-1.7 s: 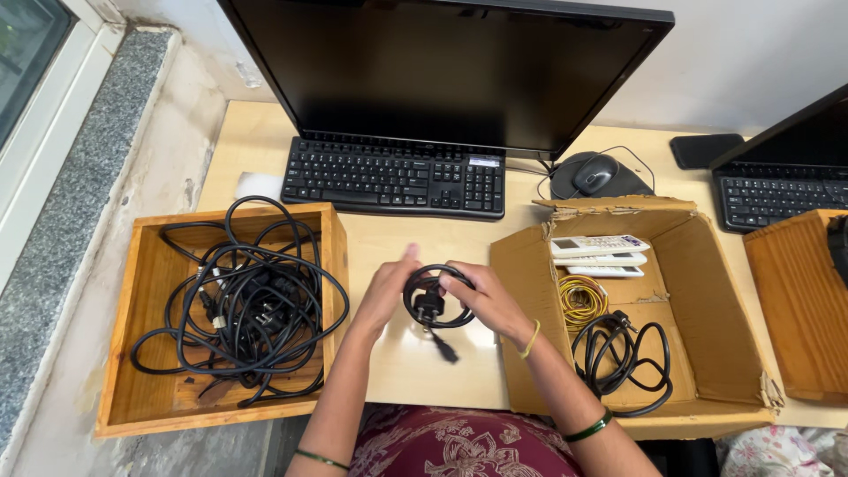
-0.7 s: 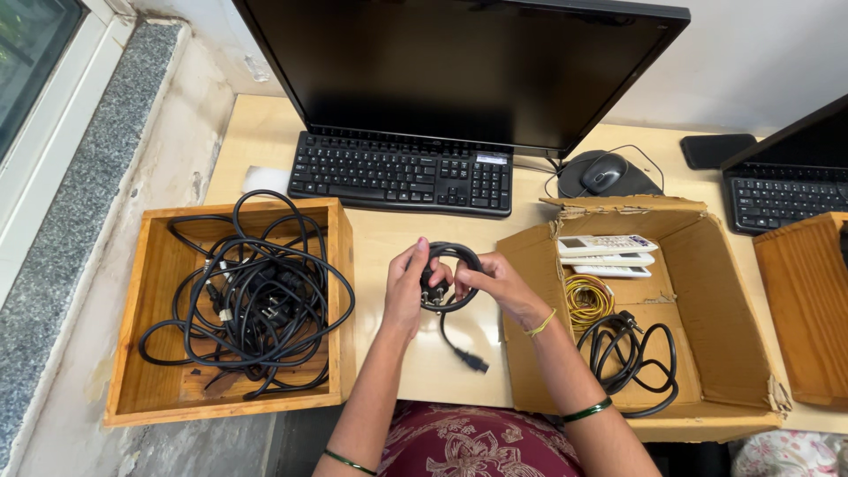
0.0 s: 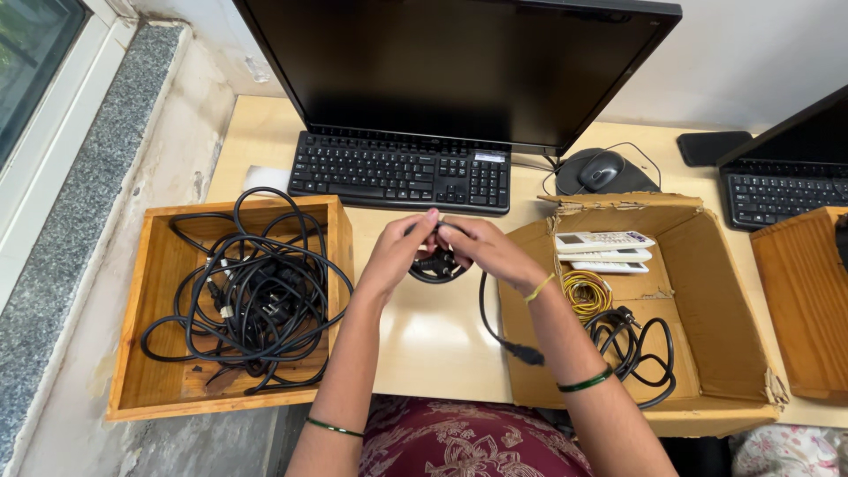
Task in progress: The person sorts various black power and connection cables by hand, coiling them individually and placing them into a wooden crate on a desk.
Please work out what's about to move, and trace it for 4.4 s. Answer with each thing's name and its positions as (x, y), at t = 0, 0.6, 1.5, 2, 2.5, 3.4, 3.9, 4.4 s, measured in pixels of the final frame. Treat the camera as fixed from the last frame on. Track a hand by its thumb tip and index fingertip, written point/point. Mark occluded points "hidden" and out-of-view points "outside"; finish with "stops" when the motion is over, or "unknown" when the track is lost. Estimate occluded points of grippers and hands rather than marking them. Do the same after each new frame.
black power cable: (436, 258) (412, 223) (459, 236) (444, 236) (442, 262) (450, 264) (450, 271) (449, 272)
left hand: (430, 212)/(434, 242) (361, 200)/(385, 222) (437, 270)/(421, 225) (430, 244)/(412, 207) (402, 253)/(423, 264) (435, 266)/(416, 240) (425, 272)/(438, 273) (424, 271)/(427, 257)
right hand: (440, 230)/(435, 244) (467, 212)/(446, 215) (480, 228)/(479, 218) (465, 226)/(459, 215) (460, 252)/(462, 236) (468, 256)/(470, 238) (461, 261)/(463, 242) (459, 259)/(459, 241)

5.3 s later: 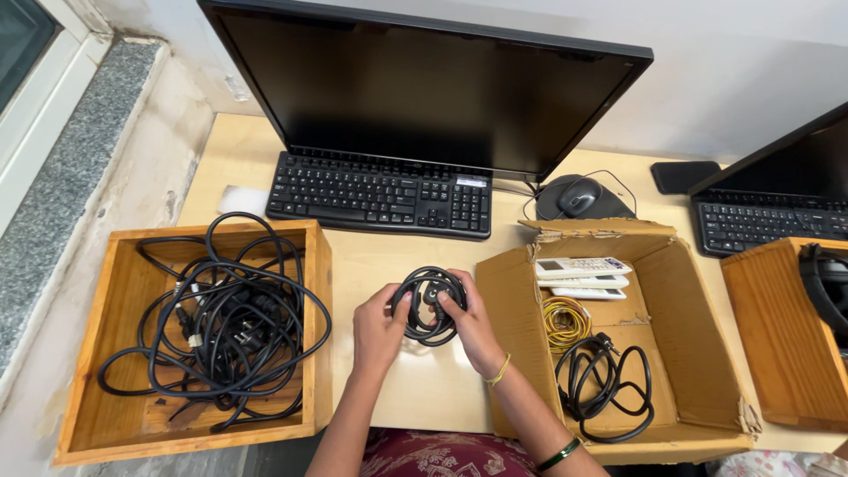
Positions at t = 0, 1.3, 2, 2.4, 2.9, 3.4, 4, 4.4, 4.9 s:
black power cable: (429, 305) (431, 312) (425, 312) (429, 307) (429, 310) (437, 305) (441, 295) (437, 299) (507, 291)
left hand: (407, 296)/(407, 293) (414, 307)/(420, 300) (403, 303)/(418, 293) (399, 302)/(402, 289) (396, 301)/(405, 293) (397, 303)/(415, 309) (403, 304)/(431, 309) (402, 313)/(422, 307) (452, 300)/(447, 280)
right hand: (439, 294)/(440, 274) (444, 300)/(444, 280) (437, 299)/(439, 281) (440, 296)/(443, 276) (440, 300)/(444, 280) (449, 295)/(454, 281) (455, 292)/(463, 275) (448, 295)/(455, 276) (522, 290)/(532, 265)

